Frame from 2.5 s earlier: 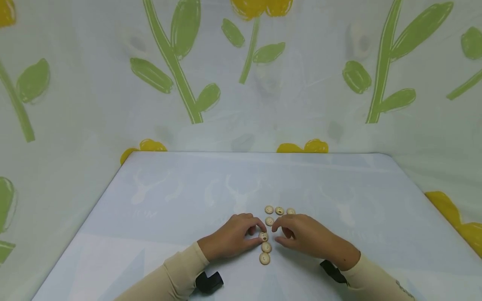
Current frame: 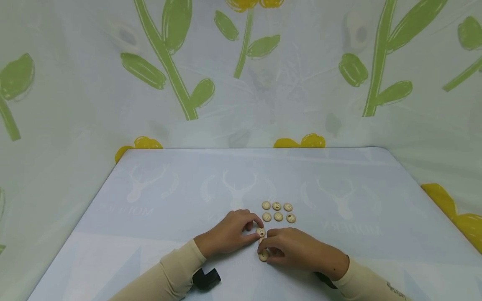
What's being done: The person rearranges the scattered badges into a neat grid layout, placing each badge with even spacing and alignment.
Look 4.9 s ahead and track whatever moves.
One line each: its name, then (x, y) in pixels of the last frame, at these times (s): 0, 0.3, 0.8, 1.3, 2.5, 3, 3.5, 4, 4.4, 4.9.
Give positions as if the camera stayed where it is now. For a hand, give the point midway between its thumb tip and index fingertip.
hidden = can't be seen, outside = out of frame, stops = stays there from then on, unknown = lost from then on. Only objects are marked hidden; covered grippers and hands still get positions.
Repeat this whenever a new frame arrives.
round cream badge: (264, 256) (264, 255) (265, 256) (270, 246) (283, 233) (287, 230) (291, 228) stops
right hand: (262, 260) (262, 260) (263, 258) (267, 250) (281, 236) (285, 233) (289, 231) stops

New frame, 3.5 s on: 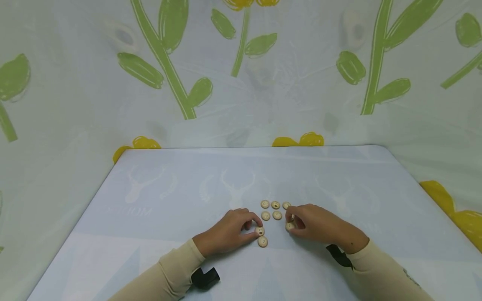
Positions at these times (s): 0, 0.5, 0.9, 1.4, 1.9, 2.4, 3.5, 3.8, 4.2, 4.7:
right hand: (287, 230) (288, 229) (289, 230) (289, 230) (289, 231) (290, 231) (288, 231) (284, 231) (277, 238) (271, 246)

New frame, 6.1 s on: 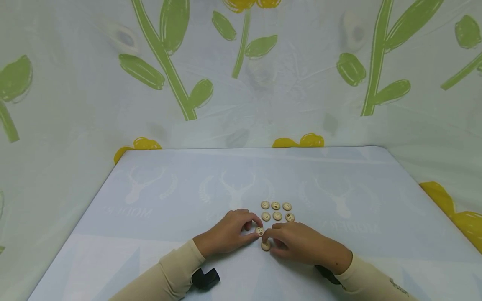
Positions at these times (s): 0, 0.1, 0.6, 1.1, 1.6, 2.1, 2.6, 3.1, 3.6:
round cream badge: (266, 246) (267, 247) (268, 247) (269, 247) (271, 244) (276, 234) (279, 231) stops
right hand: (265, 250) (265, 250) (266, 251) (267, 249) (269, 245) (275, 236) (278, 233) stops

